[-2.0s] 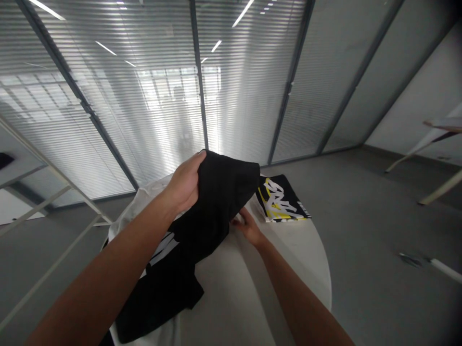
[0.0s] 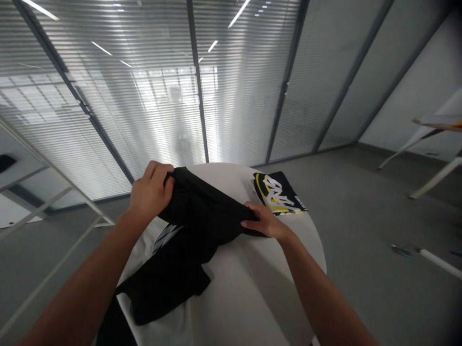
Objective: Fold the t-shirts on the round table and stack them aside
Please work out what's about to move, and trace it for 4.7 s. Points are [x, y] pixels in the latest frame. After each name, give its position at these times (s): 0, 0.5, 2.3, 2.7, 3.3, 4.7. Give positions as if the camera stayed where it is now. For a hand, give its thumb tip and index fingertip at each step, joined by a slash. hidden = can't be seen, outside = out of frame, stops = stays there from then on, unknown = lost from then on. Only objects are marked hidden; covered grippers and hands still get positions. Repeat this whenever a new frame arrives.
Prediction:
black Nike t-shirt: [188, 238] [177, 244] [218, 199] [222, 231] [219, 242] [212, 241]
left hand: [170, 177]/[171, 171] [142, 181]/[145, 173] [103, 95]/[119, 105] [172, 161]/[168, 158] [182, 248]/[176, 236] unknown
right hand: [242, 222]/[246, 219] [257, 235]/[249, 225] [363, 43]/[342, 44] [248, 168]/[247, 163] [246, 235]/[248, 221] [234, 221]/[232, 211]

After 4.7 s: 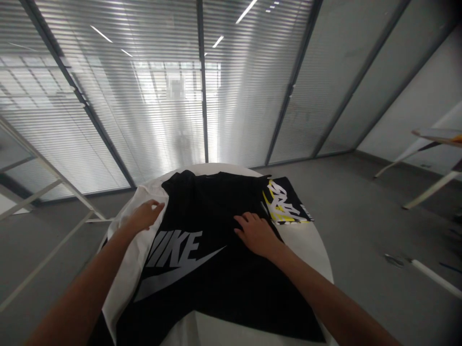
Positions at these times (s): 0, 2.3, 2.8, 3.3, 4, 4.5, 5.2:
black Nike t-shirt: [213, 252] [209, 244] [209, 244] [211, 240] [213, 241] [214, 242] [219, 238]
right hand: [238, 231]/[236, 220] [204, 217]/[201, 208] [206, 212]/[206, 202] [207, 211]/[207, 201] [209, 207]/[207, 200] [210, 209]/[209, 202] [259, 184]/[265, 182]

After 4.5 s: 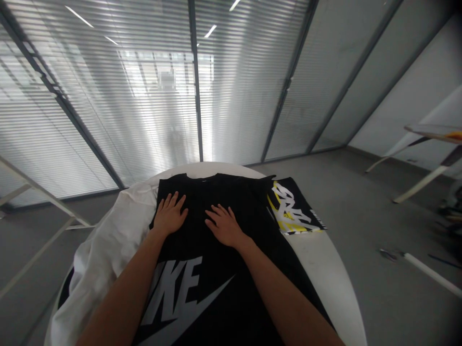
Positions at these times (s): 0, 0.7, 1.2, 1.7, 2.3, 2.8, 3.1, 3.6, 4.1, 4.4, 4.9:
black Nike t-shirt: [213, 261] [219, 252] [218, 252] [219, 253] [215, 253] [214, 253] [213, 254] [213, 254] [214, 254] [214, 254] [218, 254]
right hand: [208, 220]/[206, 211] [263, 188]/[270, 185] [273, 177]/[274, 173] [271, 175]/[271, 169] [233, 201]/[234, 192] [229, 198]/[229, 185] [228, 202]/[229, 193] [247, 197]/[251, 195] [245, 197]/[242, 191] stops

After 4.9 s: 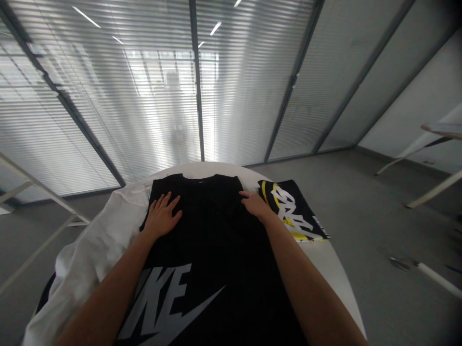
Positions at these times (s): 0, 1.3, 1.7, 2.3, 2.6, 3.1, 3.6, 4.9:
black Nike t-shirt: [209, 261] [180, 271] [170, 274] [180, 270] [182, 269] [184, 261] [185, 262] [218, 244]
left hand: [180, 212]/[179, 197] [182, 178]/[190, 172] unknown
right hand: [244, 201]/[239, 193] [185, 226]/[187, 226] [159, 264]/[155, 245] [202, 231]/[195, 228] [202, 229]/[200, 234] [210, 221]/[204, 218] [201, 222]/[197, 217] [242, 195]/[241, 198]

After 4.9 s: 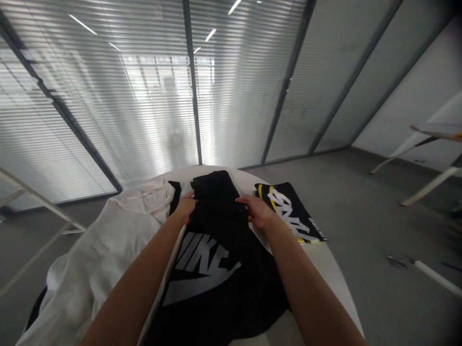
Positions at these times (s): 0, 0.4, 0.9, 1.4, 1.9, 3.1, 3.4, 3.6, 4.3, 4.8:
black Nike t-shirt: [215, 250] [211, 249] [212, 257] [215, 286] [214, 264] [213, 273] [212, 276] [213, 274] [213, 277] [218, 282]
left hand: [200, 201]/[198, 190] [188, 199]/[183, 193] [191, 234]/[188, 214] [189, 266]/[192, 246] [187, 244]/[189, 232] [193, 304]/[197, 271] [199, 320]/[207, 283] [200, 326]/[208, 284] [186, 337]/[203, 288] outside/[232, 333]
right hand: [238, 199]/[238, 202] [228, 212]/[224, 208] [236, 223]/[237, 213] [245, 280]/[246, 247] [237, 250]/[238, 233] [242, 295]/[247, 257] [261, 298]/[262, 262] [267, 296]/[266, 260] [292, 298]/[278, 264] [306, 269]/[298, 264]

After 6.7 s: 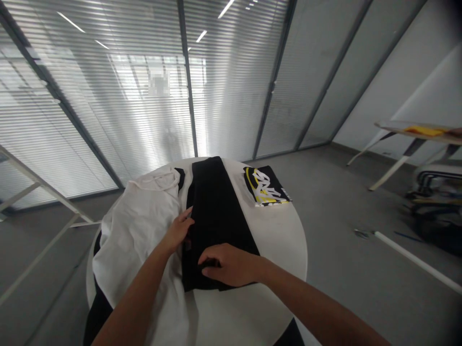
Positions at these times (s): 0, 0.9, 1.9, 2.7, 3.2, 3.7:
black Nike t-shirt: [217, 223] [214, 231] [218, 245] [219, 251] [219, 246] [218, 236]
left hand: [195, 221]/[195, 208] [197, 227]/[197, 218] [203, 229]/[206, 218] [199, 225]/[201, 220] [195, 208]/[197, 206] [193, 194]/[189, 190]
right hand: [206, 275]/[198, 270] [228, 244]/[223, 227] [232, 238]/[228, 234] [224, 223]/[225, 219] [227, 189]/[227, 186] [227, 186]/[229, 180]

